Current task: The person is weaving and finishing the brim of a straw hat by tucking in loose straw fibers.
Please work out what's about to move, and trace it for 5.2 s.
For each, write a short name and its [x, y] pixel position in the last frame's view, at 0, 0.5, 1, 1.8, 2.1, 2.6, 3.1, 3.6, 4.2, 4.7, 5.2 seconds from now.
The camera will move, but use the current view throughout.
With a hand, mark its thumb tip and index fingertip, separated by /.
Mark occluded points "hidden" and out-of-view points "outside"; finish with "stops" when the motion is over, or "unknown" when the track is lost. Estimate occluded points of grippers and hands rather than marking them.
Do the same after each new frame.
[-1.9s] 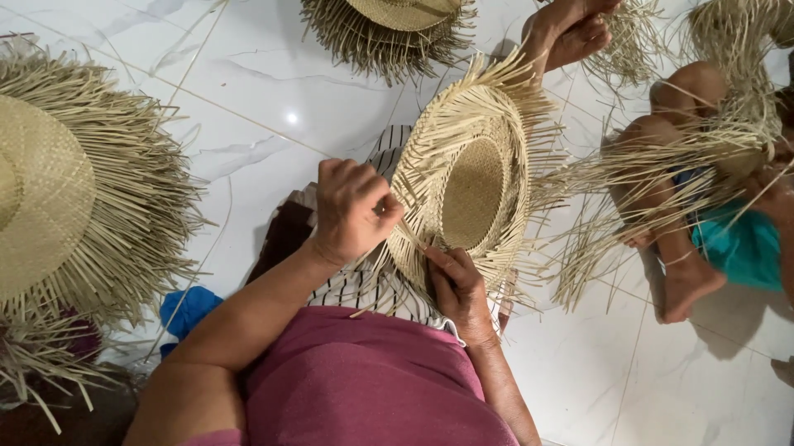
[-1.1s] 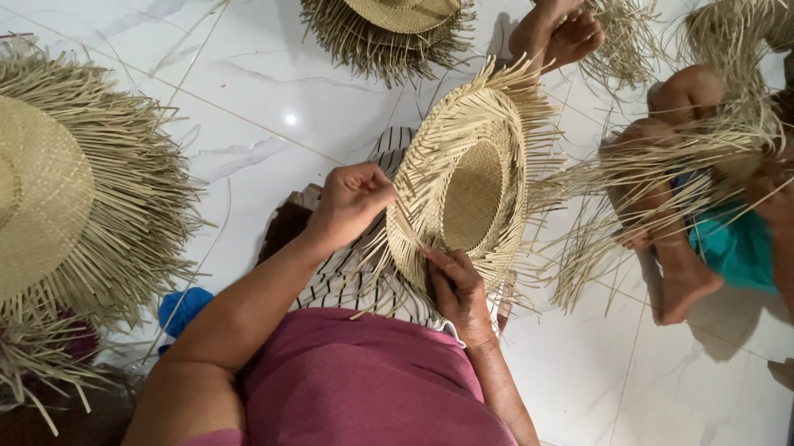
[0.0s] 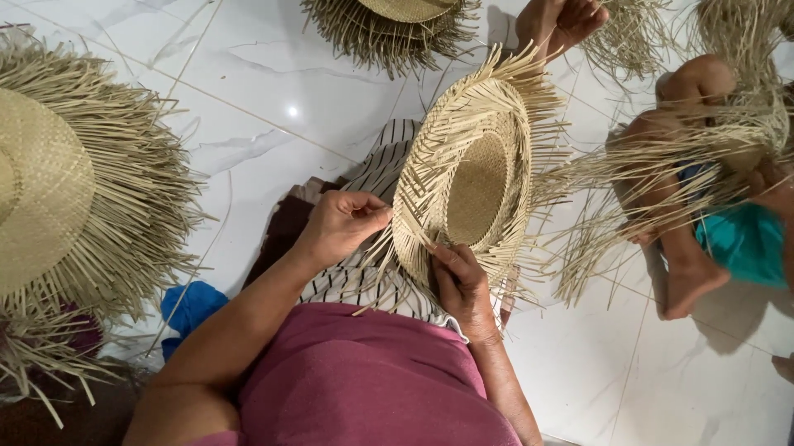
unfinished woven straw hat: [468, 185] [468, 183] [469, 183] [469, 182] [468, 184] [467, 182] [465, 182] [469, 183] [470, 174] [478, 171] [483, 172]
left hand: [395, 213]/[391, 224] [392, 212]/[389, 218] [412, 232]/[399, 235] [407, 232]/[394, 243] [418, 241]/[415, 239] [399, 217]/[404, 230] [389, 186]/[384, 223] [419, 164]/[411, 186] [412, 232]/[399, 219] [409, 221]/[407, 208] [406, 224]/[404, 209]

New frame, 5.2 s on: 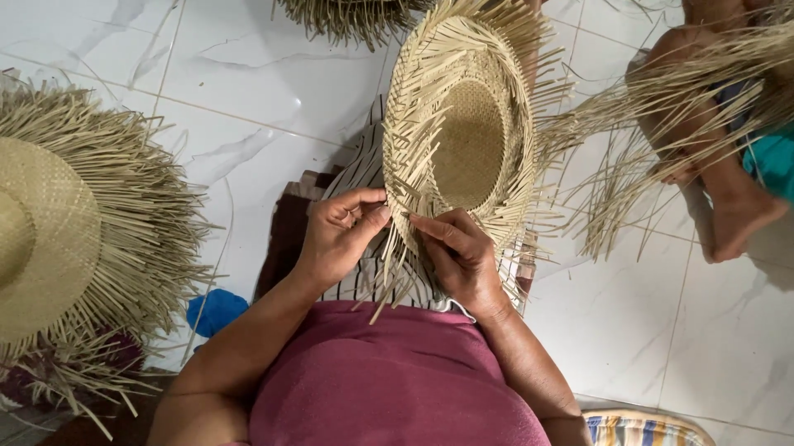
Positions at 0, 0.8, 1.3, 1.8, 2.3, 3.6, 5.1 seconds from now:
unfinished woven straw hat: [462, 142] [456, 141] [455, 146] [455, 151] [462, 149] [466, 148] [476, 152]
left hand: [388, 211]/[386, 196] [397, 210]/[393, 207] [389, 220]/[396, 210] [383, 229]/[400, 221] [365, 288]/[393, 250] [380, 199]/[393, 188] [395, 210]/[392, 204]
right hand: [428, 235]/[415, 220] [429, 235]/[413, 220] [422, 242]/[415, 232] [422, 243]/[414, 236] [411, 226]/[418, 223] [406, 220]/[408, 213] [414, 229]/[415, 221]

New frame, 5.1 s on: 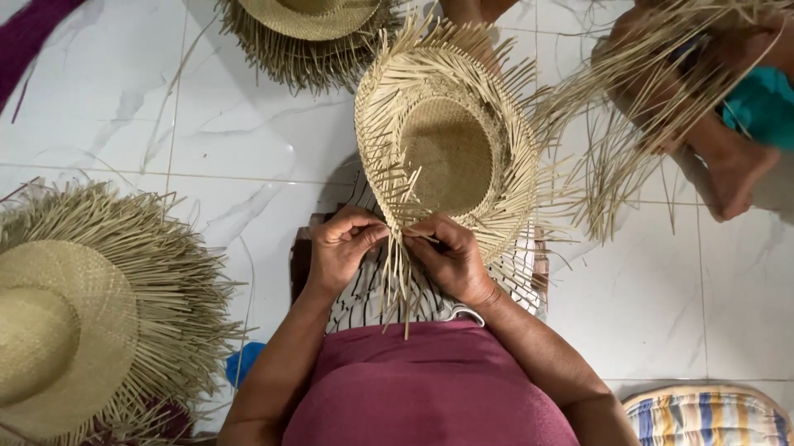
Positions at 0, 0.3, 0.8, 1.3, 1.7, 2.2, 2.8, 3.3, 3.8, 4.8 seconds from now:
unfinished woven straw hat: [447, 156] [446, 152] [446, 153] [442, 151] [441, 154] [429, 150] [426, 157] [446, 155] stops
left hand: [386, 229]/[382, 224] [383, 229]/[380, 227] [386, 226]/[372, 220] [355, 225]/[358, 226] [377, 234]/[386, 238] [356, 225]/[361, 238] [343, 214]/[350, 218] [375, 212]/[383, 198] [377, 217]/[386, 202] [381, 220]/[391, 211]
right hand: [407, 242]/[406, 235] [405, 242]/[404, 234] [403, 242]/[401, 236] [401, 241]/[391, 232] [400, 244]/[393, 237] [429, 258]/[397, 239] [453, 227]/[444, 213] [440, 254]/[430, 239] [419, 243]/[403, 225] [421, 241]/[405, 228]

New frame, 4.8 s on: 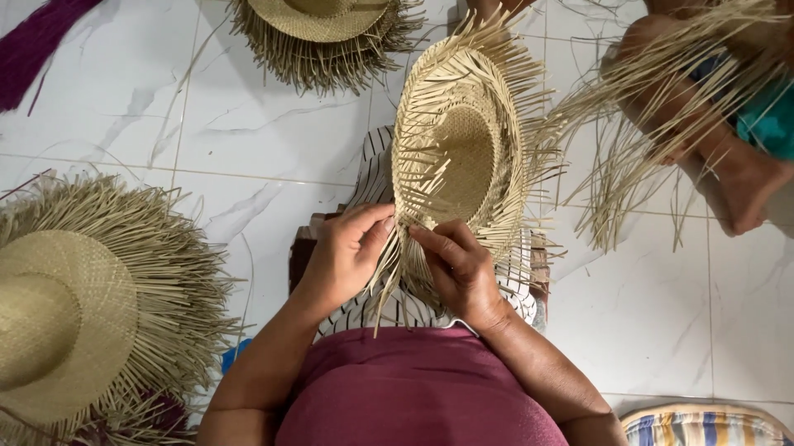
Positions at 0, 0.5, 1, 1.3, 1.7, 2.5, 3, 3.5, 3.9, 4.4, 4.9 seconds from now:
left hand: [389, 222]/[398, 214] [400, 225]/[409, 215] [384, 302]/[400, 276] [403, 211]/[422, 210] [404, 235]/[422, 235] [394, 225]/[407, 222] [390, 222]/[390, 219] [396, 219]/[395, 217] [395, 223]/[394, 219] [400, 228]/[388, 204] [402, 233]/[393, 231]
right hand: [428, 246]/[413, 232] [428, 243]/[423, 235] [438, 241]/[432, 234] [437, 238]/[431, 229] [429, 237]/[423, 229] [427, 242]/[420, 231] [425, 244]/[417, 235] [425, 243]/[418, 234] [423, 246]/[416, 237] [425, 243]/[416, 230] [416, 243]/[407, 230]

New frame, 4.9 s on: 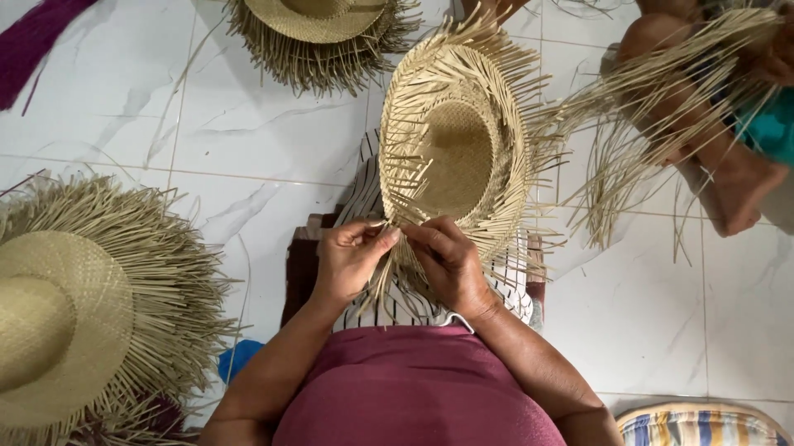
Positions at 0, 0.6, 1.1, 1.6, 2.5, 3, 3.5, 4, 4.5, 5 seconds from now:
left hand: [399, 232]/[391, 230] [377, 218]/[370, 217] [373, 219]/[365, 215] [371, 222]/[369, 219] [381, 223]/[377, 216] [386, 225]/[382, 216] [381, 229]/[385, 221] [377, 231]/[386, 227] [376, 245]/[373, 186] [372, 220]/[382, 210]
right hand: [414, 243]/[405, 229] [414, 254]/[396, 229] [429, 257]/[406, 232] [458, 258]/[444, 239] [422, 252]/[399, 234] [425, 249]/[398, 232] [419, 245]/[398, 232] [414, 248]/[399, 239] [409, 242]/[406, 237] [408, 239]/[403, 233]

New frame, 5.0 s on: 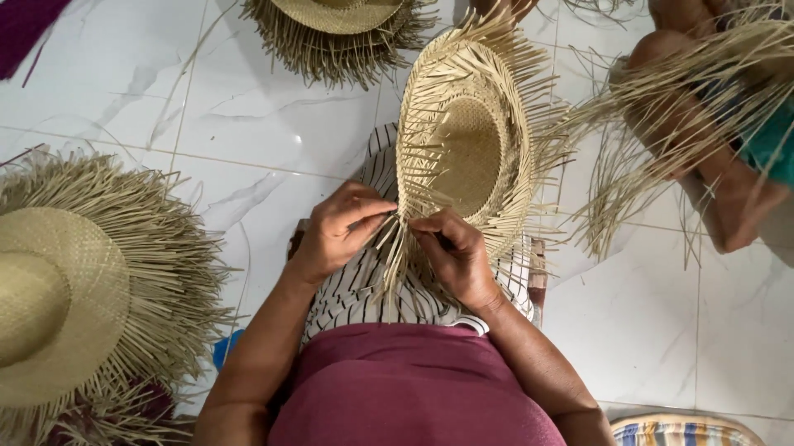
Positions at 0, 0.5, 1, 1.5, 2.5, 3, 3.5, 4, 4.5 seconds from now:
left hand: [383, 215]/[394, 205] [390, 237]/[397, 238] [389, 232]/[388, 230] [388, 220]/[386, 214] [381, 225]/[372, 207] [394, 218]/[392, 218] [387, 212]/[383, 215] [385, 215]/[380, 209] [391, 219]/[386, 208]
right hand: [417, 236]/[413, 229] [417, 241]/[411, 233] [418, 237]/[412, 231] [415, 241]/[411, 232] [414, 239]/[404, 225] [407, 236]/[395, 219] [431, 252]/[415, 230] [449, 252]/[424, 230] [434, 248]/[408, 233]

